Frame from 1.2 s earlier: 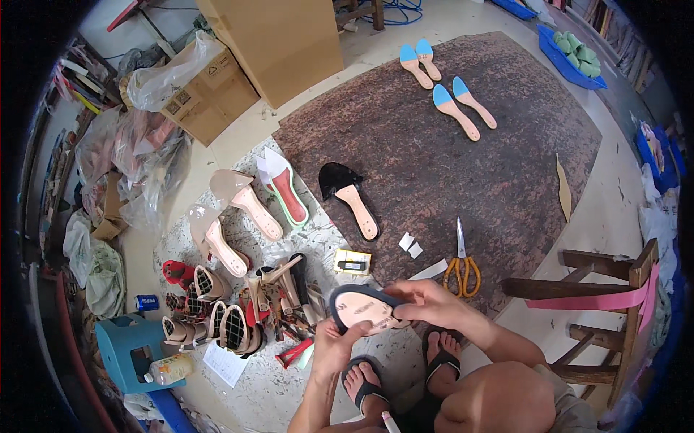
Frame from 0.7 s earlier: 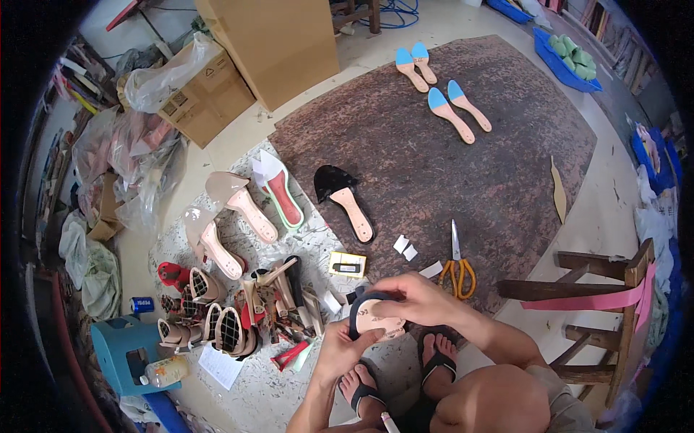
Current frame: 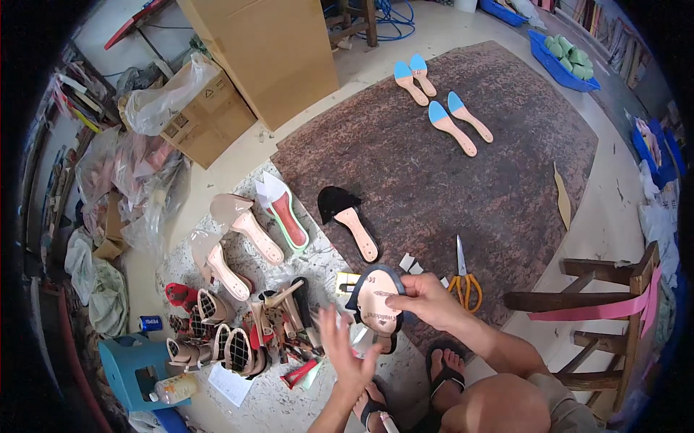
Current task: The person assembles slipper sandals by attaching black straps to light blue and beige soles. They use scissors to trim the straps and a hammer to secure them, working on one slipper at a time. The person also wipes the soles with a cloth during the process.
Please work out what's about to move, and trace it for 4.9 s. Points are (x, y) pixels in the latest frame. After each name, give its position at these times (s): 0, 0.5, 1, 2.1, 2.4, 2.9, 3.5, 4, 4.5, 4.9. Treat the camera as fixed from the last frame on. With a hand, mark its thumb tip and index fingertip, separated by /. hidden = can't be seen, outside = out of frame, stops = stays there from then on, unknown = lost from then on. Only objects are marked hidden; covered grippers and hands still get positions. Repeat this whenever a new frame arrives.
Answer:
black slipper with beige insole: (377, 304) (438, 181) (414, 207) (414, 207) (414, 207) (414, 207) (293, 205) (286, 195) (201, 279) (245, 221)
black slipper with beige insole: (348, 220) (347, 212) (362, 243) (366, 363) (358, 345) (410, 218) (294, 219) (279, 211) (205, 306) (213, 266)
left hand: (363, 334)/(336, 310) (368, 239)/(343, 233) (373, 277)/(355, 263) (356, 340)/(357, 328) (345, 335)/(353, 329) (383, 310)/(328, 291) (355, 349)/(348, 337) (342, 394)/(337, 385) (216, 309)/(221, 297) (225, 270)/(213, 275)
right hand: (388, 301)/(384, 298) (433, 186)/(439, 185) (369, 211)/(378, 198) (301, 319)/(286, 277) (355, 234)/(373, 201) (424, 248)/(425, 222) (312, 240)/(317, 210) (285, 225)/(300, 203) (216, 302)/(219, 279) (250, 251)/(255, 227)

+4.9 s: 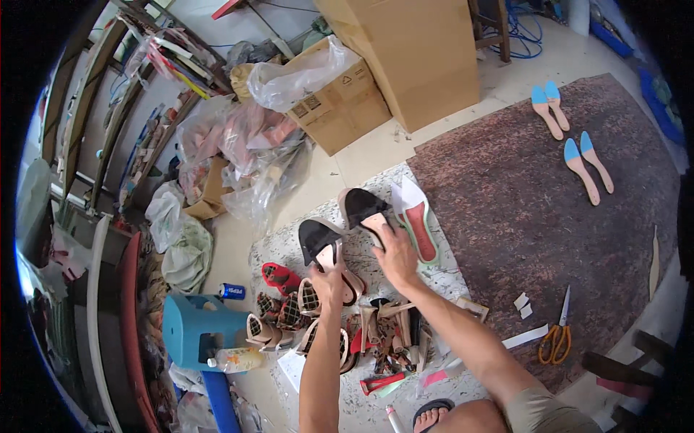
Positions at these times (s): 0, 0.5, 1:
left hand: (338, 264)/(321, 263) (332, 250)/(317, 247) (539, 259)/(540, 242)
right hand: (372, 252)/(384, 229) (533, 321)/(540, 304) unknown

